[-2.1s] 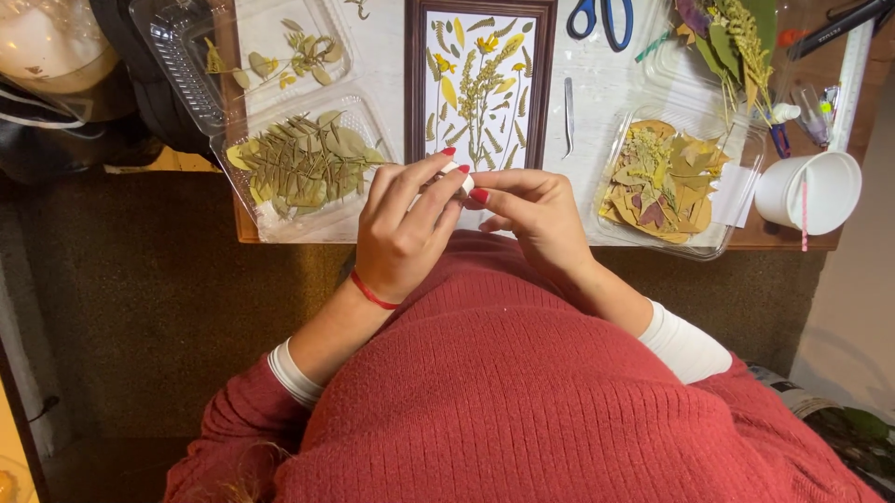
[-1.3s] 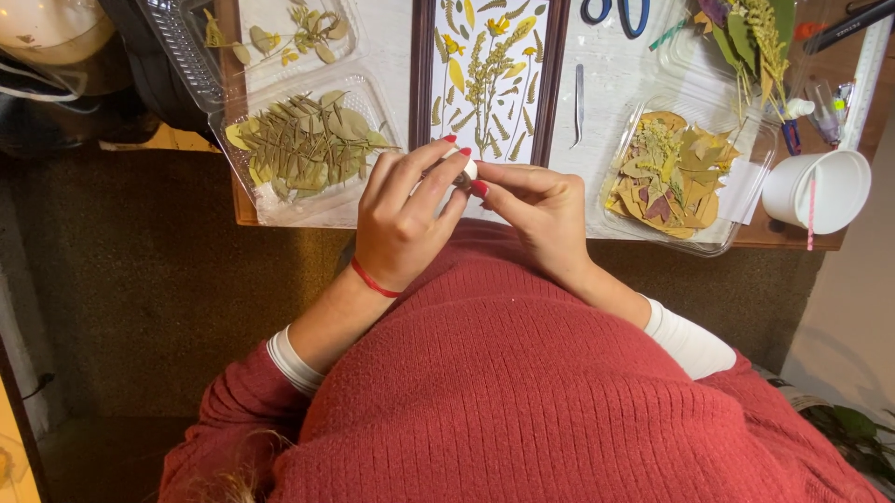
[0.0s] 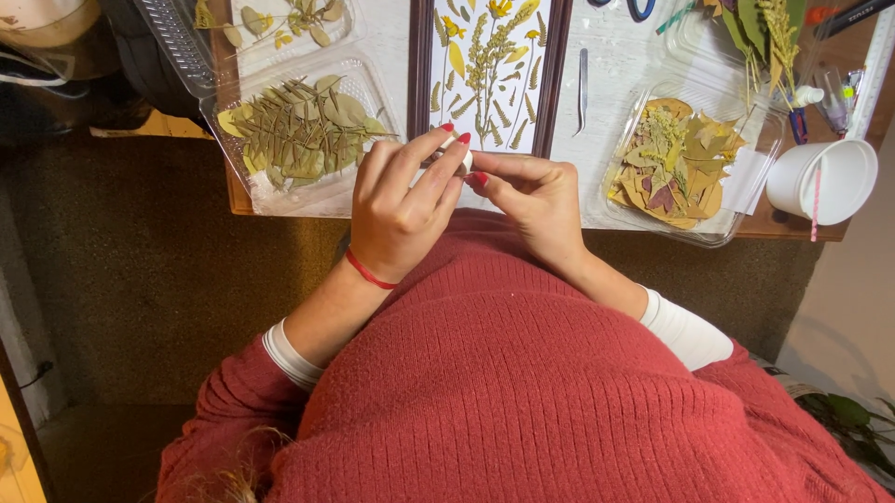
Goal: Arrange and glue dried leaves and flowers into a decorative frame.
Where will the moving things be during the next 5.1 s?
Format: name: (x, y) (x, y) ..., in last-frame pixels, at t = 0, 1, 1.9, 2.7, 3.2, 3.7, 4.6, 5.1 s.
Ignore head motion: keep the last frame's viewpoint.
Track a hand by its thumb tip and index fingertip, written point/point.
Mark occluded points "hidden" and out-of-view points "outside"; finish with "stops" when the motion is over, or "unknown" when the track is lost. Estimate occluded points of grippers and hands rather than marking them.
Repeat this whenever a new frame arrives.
white tape roll: (459, 154) (457, 150) (462, 150) (461, 170) (451, 180) (452, 188) (478, 207) (479, 216)
blue and black scissors: (628, 6) (628, 6) (628, 6) (628, 6) hidden hidden (588, 202) (565, 206)
left hand: (450, 170)/(462, 139) (454, 171)/(466, 134) (466, 175)/(474, 144) (464, 184)/(462, 151) (448, 192)/(452, 158) (445, 195)/(451, 163) (476, 216)/(488, 182) (478, 226)/(493, 195)
right hand: (483, 179)/(476, 160) (484, 170)/(476, 155) (488, 172)/(478, 156) (582, 17)/(589, 1) unknown

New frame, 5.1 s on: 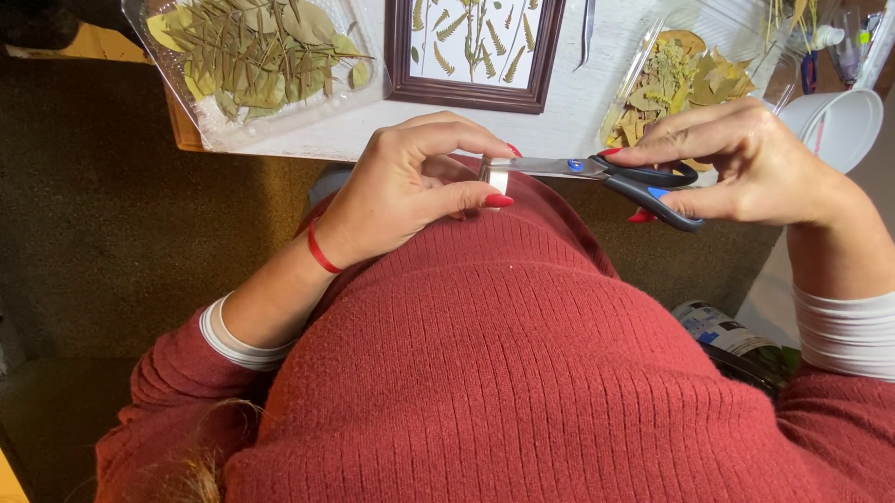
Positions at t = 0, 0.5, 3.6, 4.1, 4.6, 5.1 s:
white tape roll: (495, 180) (494, 182) hidden hidden hidden outside
blue and black scissors: (610, 175) (608, 174) outside stops
metal tweezers: (589, 28) (589, 28) (589, 28) (612, 19) outside outside
left hand: (494, 192)/(513, 156) (495, 194)/(513, 158) outside (432, 110)/(421, 56) (449, 101)/(422, 31) (459, 103)/(431, 36)
right hand: (666, 203)/(629, 153) (662, 205)/(625, 157) outside (599, 53)/(613, 44) outside outside

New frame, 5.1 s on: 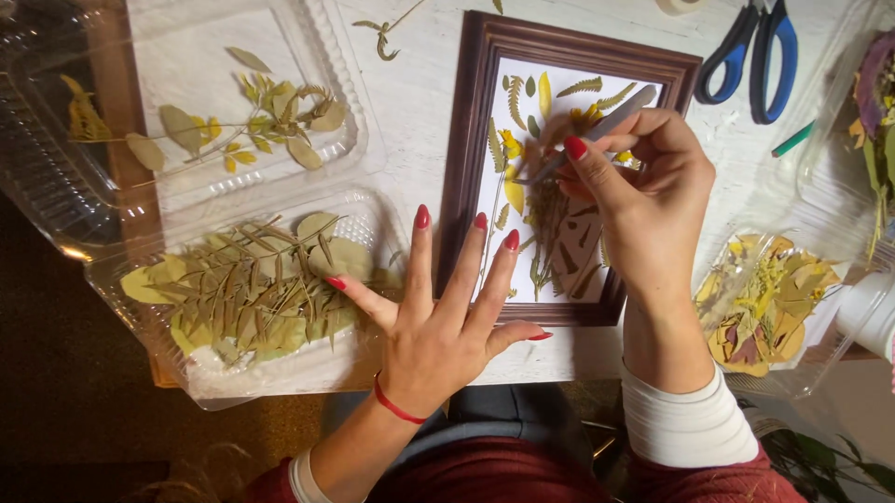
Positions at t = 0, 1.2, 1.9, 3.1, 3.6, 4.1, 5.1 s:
metal tweezers: (587, 136) (575, 131) (663, 114) (759, 179) (765, 167) (813, 187) (673, 407)
yellow dried flower on a thin stem: (510, 148) (510, 148) (571, 137) (689, 183) (683, 171) (668, 204) (668, 204)
left hand: (540, 324)/(510, 241) (546, 340)/(519, 248) (552, 374)/(518, 267) (565, 387)/(545, 292) (564, 391)/(547, 290) (574, 405)/(550, 301) (589, 502)/(618, 454)
right hand: (580, 149)/(602, 132) (565, 144)/(590, 128) (650, 127)/(672, 117) (744, 185)/(775, 189) (750, 192)/(781, 176) (820, 186)/(854, 186) (654, 437)/(630, 428)

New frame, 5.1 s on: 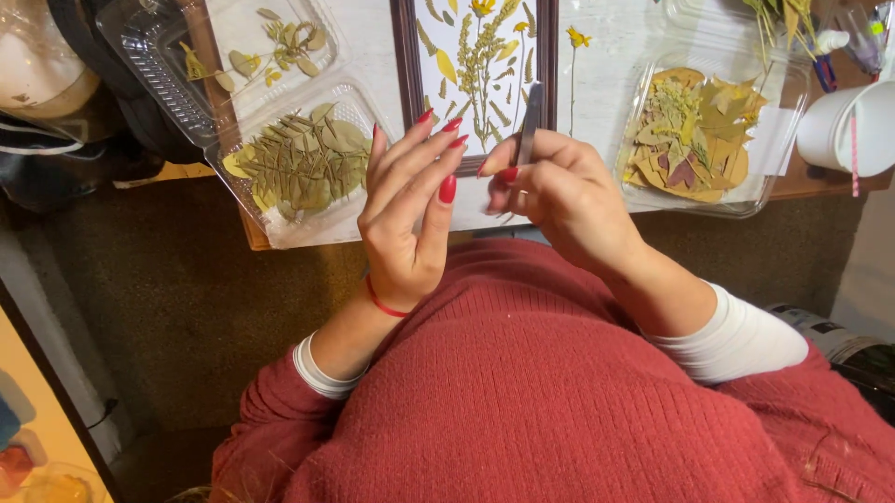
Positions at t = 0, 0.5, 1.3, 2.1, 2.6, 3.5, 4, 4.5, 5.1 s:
metal tweezers: (527, 142) (565, 156) (563, 162) (561, 168) (553, 163) (562, 145) outside outside (521, 73)
left hand: (446, 183)/(459, 148) (460, 199)/(473, 161) (463, 197)/(469, 159) (454, 198)/(466, 164) (441, 191)/(461, 160) (443, 177)/(459, 151) (443, 159)/(457, 135) (426, 141)/(455, 121) (402, 153)/(439, 133)
right hand: (521, 171)/(498, 164) (498, 176)/(486, 173) (490, 175)/(477, 172) (490, 176)/(477, 174) (484, 171)/(473, 162) (507, 155)/(504, 151) outside outside (501, 73)/(492, 74)

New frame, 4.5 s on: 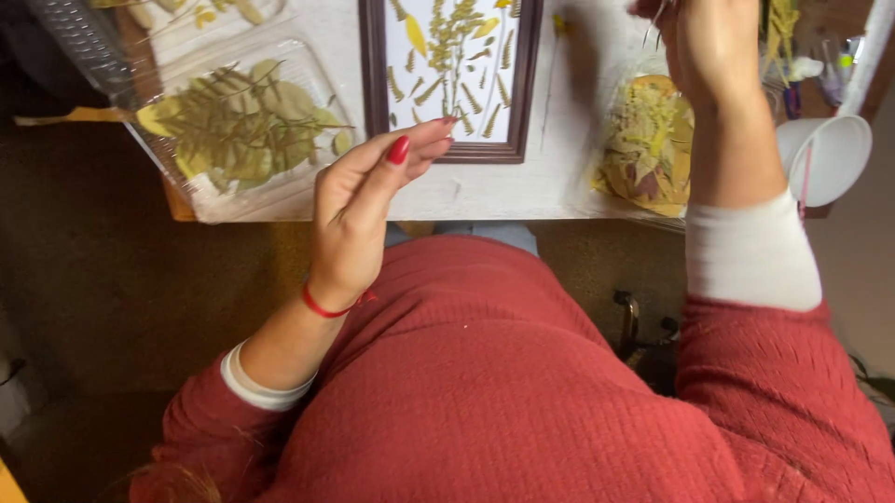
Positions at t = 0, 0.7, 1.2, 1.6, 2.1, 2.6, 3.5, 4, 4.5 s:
metal tweezers: (654, 21) (515, 86) (513, 74) (501, 78) (491, 85) (486, 88) (478, 74) (473, 73) (462, 84)
small piece of tape: hidden (430, 127) (422, 128) (419, 129) (415, 132) (411, 143) (415, 129) (419, 117) (418, 134)
left hand: (398, 147)/(434, 126) (368, 157)/(413, 138) (352, 155)/(403, 136) (351, 156)/(399, 137) (353, 154)/(398, 137) (352, 156)/(395, 148) (343, 151)/(399, 132) (356, 139)/(405, 127) (364, 139)/(408, 123)
right hand: outside (493, 83)/(482, 80) (490, 90)/(505, 64) (472, 101)/(496, 72) (458, 109)/(481, 85) (453, 107)/(481, 92) (456, 96)/(470, 77) (448, 96)/(464, 84) (447, 98)/(457, 83)

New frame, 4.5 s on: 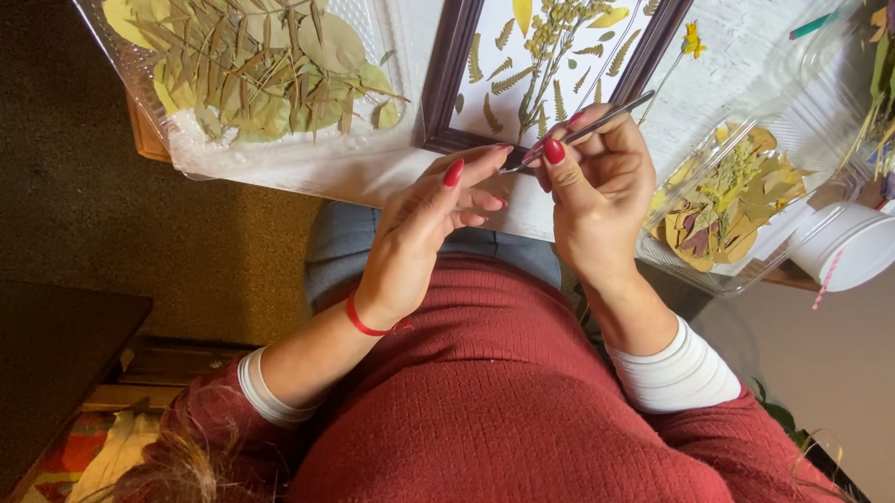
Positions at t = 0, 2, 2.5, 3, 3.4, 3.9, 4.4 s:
metal tweezers: (580, 133) outside outside outside outside outside outside
small dried fern frond: (474, 59) (474, 59) (478, 56) (482, 52) (500, 53) hidden hidden
small piece of tape: (503, 170) (635, 27) (635, 39) (633, 40) outside hidden hidden
right hand: (555, 142)/(574, 128) outside outside outside outside outside outside

